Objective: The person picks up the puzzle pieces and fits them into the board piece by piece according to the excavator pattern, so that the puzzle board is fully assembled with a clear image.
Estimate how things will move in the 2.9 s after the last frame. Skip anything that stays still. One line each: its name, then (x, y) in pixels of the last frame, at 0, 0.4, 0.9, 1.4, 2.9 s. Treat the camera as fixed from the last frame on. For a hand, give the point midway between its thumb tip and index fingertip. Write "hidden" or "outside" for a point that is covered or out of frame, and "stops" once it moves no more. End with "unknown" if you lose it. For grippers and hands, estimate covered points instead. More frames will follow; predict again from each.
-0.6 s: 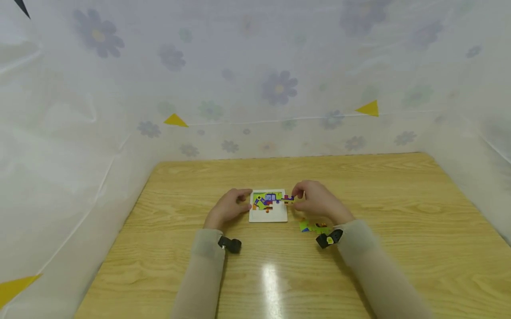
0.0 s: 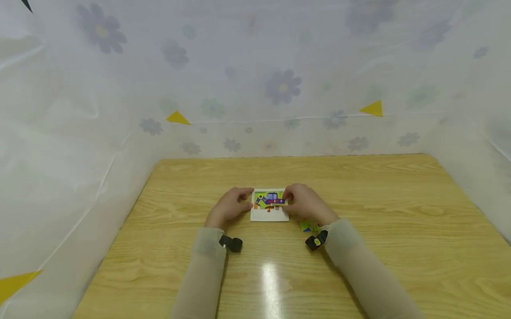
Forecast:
right hand: (285, 205) (284, 205) (283, 207) (284, 205) (311, 223)

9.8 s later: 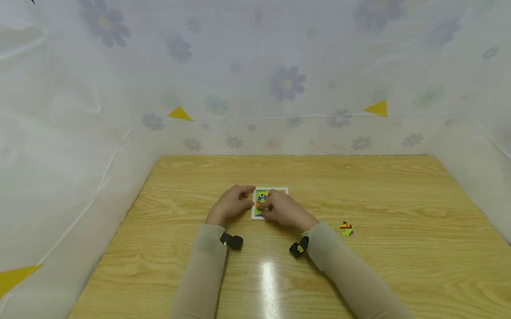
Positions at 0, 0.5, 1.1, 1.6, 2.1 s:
right hand: (261, 212) (264, 211) (281, 197) (309, 203) (326, 219)

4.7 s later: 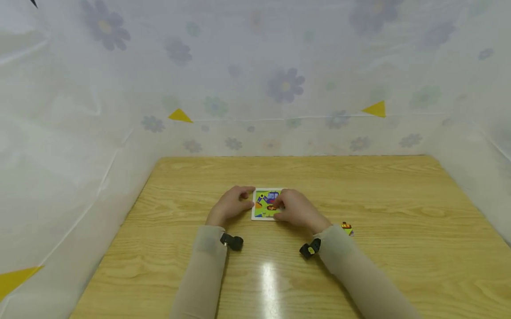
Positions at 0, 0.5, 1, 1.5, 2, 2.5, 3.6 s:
right hand: (276, 214) (274, 213) (273, 213) (273, 215) (273, 214) (285, 204) (346, 220)

